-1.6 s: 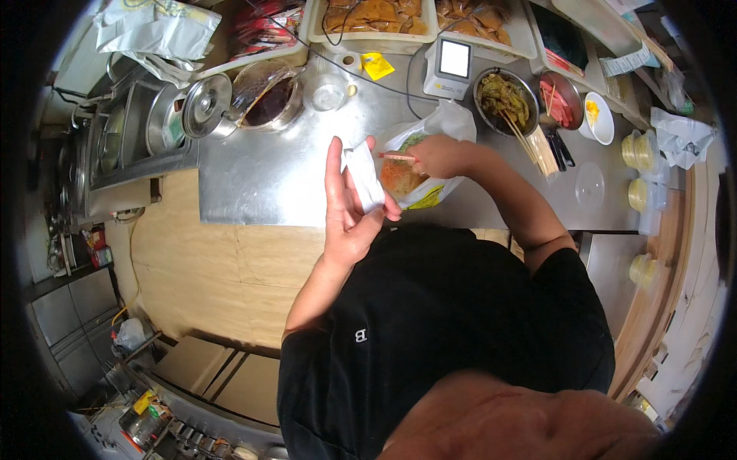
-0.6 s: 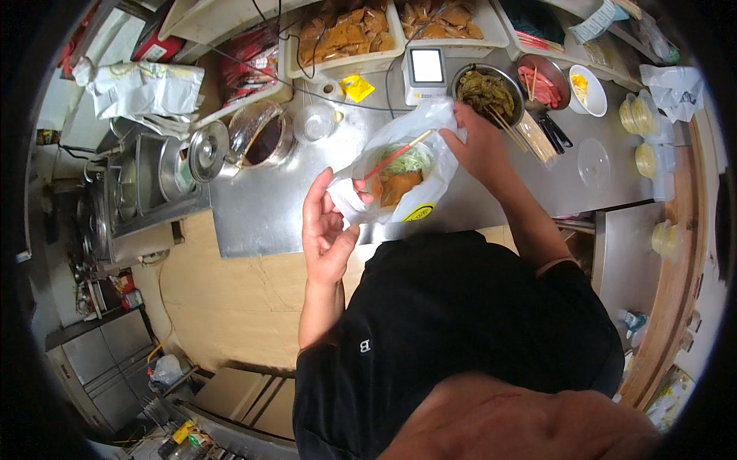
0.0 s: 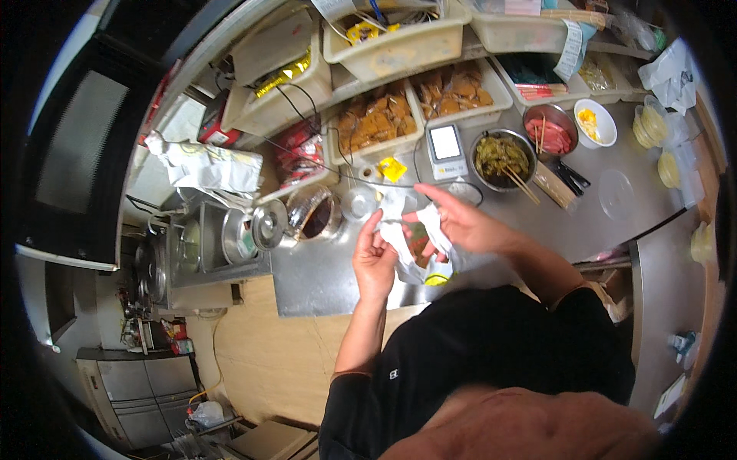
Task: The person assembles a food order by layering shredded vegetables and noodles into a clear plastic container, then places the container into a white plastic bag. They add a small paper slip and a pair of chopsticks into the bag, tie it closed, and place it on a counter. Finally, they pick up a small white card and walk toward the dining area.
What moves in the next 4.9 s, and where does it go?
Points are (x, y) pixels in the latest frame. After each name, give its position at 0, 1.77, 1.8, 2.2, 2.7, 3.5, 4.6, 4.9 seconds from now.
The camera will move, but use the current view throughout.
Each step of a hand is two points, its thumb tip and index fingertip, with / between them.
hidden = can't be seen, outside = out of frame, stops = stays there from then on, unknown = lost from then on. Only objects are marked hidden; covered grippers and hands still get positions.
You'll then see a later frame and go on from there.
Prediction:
white plastic bag with yellow logo: (419, 246) (432, 259) (433, 259) (434, 253) (431, 249) (437, 245) stops
long printed paper receipt: (335, 7) (335, 7) (335, 7) (335, 7) (335, 7) (338, 10) (446, 176) (469, 114)
left hand: (398, 243)/(378, 212) (411, 245)/(417, 237) (415, 246)/(420, 238) (407, 238)/(400, 227) (392, 240)/(381, 218) (367, 267)/(370, 265) (386, 261)/(388, 259) (379, 256)/(381, 254)
right hand: (439, 230)/(418, 188) (431, 236)/(414, 213) (430, 238)/(412, 215) (440, 245)/(449, 244) (473, 243)/(472, 229) (342, 23)/(337, 15) (454, 172)/(440, 159) (465, 116)/(464, 104)

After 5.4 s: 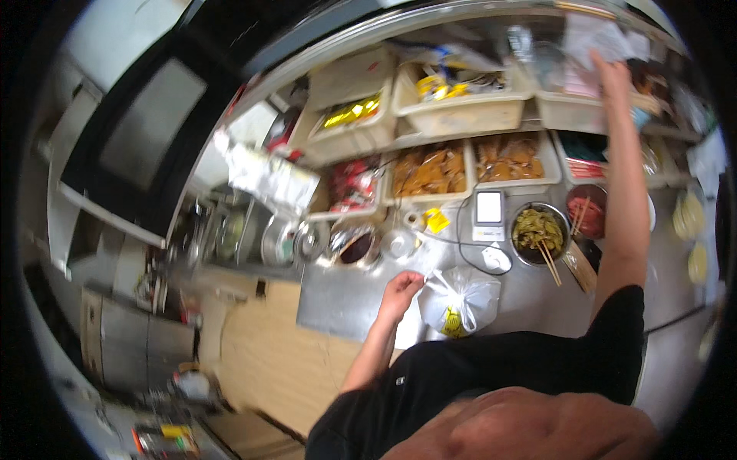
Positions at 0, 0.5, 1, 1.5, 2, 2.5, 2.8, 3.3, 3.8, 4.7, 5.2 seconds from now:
long printed paper receipt: (606, 44) (610, 68) (603, 80) (610, 76) (568, 208) (532, 257) (521, 259) (498, 317) (468, 335) (454, 324) (431, 326)
red sticker: hidden hidden (600, 17) (609, 27) (582, 165) (527, 226) (521, 227) (510, 276) (452, 284) (458, 303) (447, 302)
left hand: (419, 282)/(421, 280) (393, 264)/(394, 262) (555, 33)/(564, 11) (583, 20)/(586, 11) (551, 166)/(571, 157) (496, 230)/(521, 223) (488, 234)/(514, 230) (399, 257)/(399, 250) (452, 304)/(454, 295) (446, 306)/(449, 299) (442, 299)/(445, 301)
right hand: (589, 47)/(592, 52) (603, 59)/(605, 60) (597, 74)/(596, 66) (599, 82)/(598, 73) (561, 223)/(545, 190) (532, 266)/(504, 239) (511, 238)/(497, 231) (508, 294)/(501, 286) (465, 295)/(458, 306) (458, 305)/(453, 310) (445, 310)/(451, 318)

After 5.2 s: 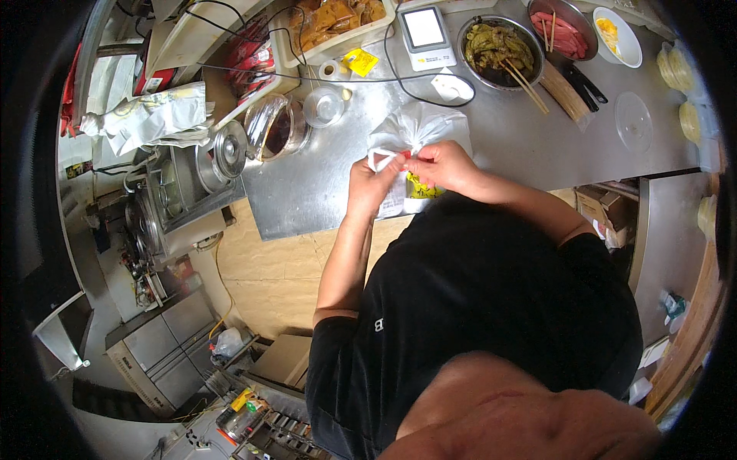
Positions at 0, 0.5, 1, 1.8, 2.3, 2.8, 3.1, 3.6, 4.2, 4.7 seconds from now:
white plastic bag with yellow logo: (420, 149) (415, 158) (419, 175) (569, 346) (627, 395) (654, 412) hidden hidden hidden hidden
long printed paper receipt: (394, 195) (386, 175) hidden hidden (649, 385) hidden hidden hidden hidden hidden
red sticker: (404, 158) (398, 160) (472, 215) (582, 320) (645, 390) (664, 417) hidden hidden hidden hidden
left hand: (396, 156)/(402, 157) (376, 145)/(375, 150) (418, 165)/(417, 148) (614, 318)/(612, 313) (645, 403)/(647, 403) unknown
right hand: (405, 167)/(416, 174) (442, 162)/(446, 154) (428, 189)/(429, 152) (575, 335)/(583, 328) (603, 372)/(616, 380) (638, 385)/(645, 400) unknown

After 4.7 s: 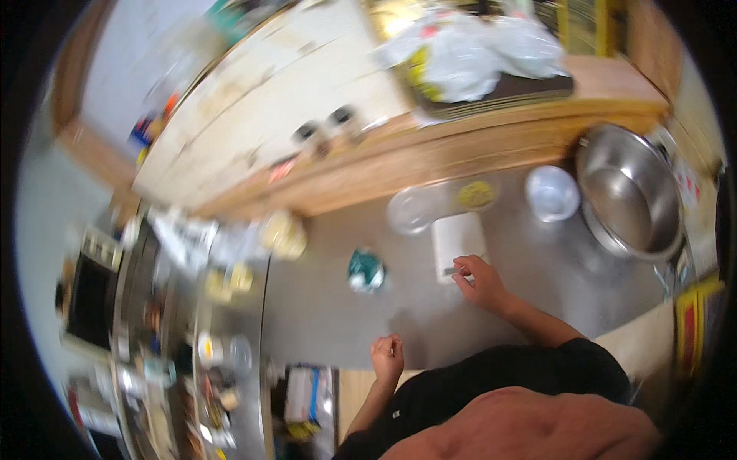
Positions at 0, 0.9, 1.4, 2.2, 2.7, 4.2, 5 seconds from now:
left hand: (400, 340)/(398, 338) outside outside outside outside outside outside
right hand: (460, 277)/(460, 265) (281, 459)/(279, 458) outside outside outside outside outside

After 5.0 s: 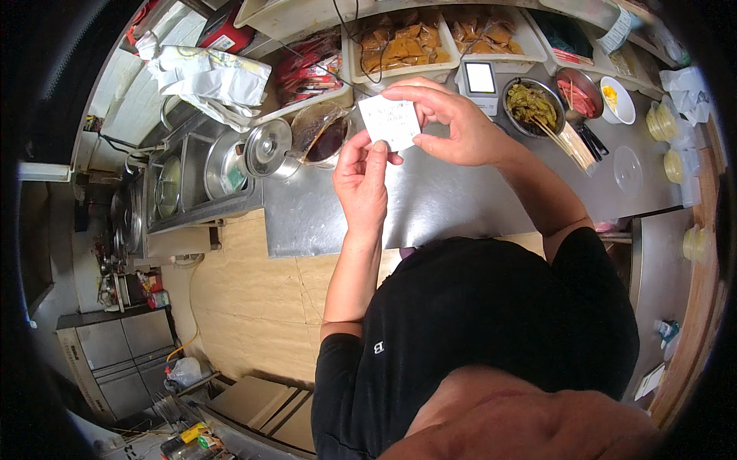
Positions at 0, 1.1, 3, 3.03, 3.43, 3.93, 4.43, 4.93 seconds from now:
small white printed card: (390, 122) (385, 130) (544, 207) (551, 214) (583, 312) (568, 424) (568, 447) (589, 446)
left hand: (382, 144)/(379, 128) (371, 148)/(370, 139) (555, 183)/(557, 193) (562, 195)/(562, 206) (600, 301)/(592, 313) (574, 432)/(568, 432) (573, 452)/(565, 454) (593, 453)/(586, 453)
right hand: (424, 136)/(387, 98) (415, 144)/(387, 111) (553, 224)/(543, 214) (558, 233)/(548, 224) (578, 329)/(596, 317) (559, 427)/(569, 422) (564, 450)/(568, 446) (585, 450)/(588, 445)

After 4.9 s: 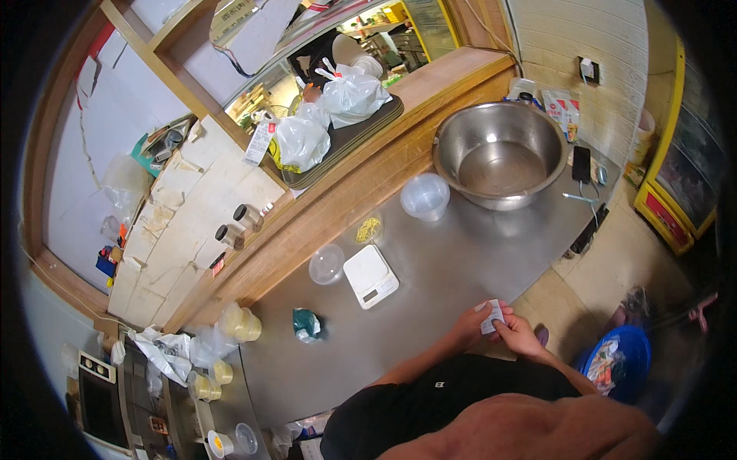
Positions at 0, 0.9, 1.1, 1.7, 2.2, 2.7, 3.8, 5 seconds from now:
small white printed card: (491, 316) (516, 240) (516, 244) (508, 249) (527, 228) (632, 196) (685, 160) (642, 99)
left hand: (492, 302)/(504, 303) (513, 242)/(520, 243) (514, 245)/(518, 245) (502, 252)/(503, 252) (520, 234)/(519, 234) (601, 222)/(601, 224) (681, 151)/(681, 153) (642, 130)/(644, 136)
right hand: (496, 324)/(488, 325) (526, 227)/(521, 227) (524, 230)/(520, 231) (518, 238)/(515, 242) (531, 236)/(527, 232) (635, 200)/(631, 198) (687, 165)/(687, 162) (647, 102)/(643, 98)

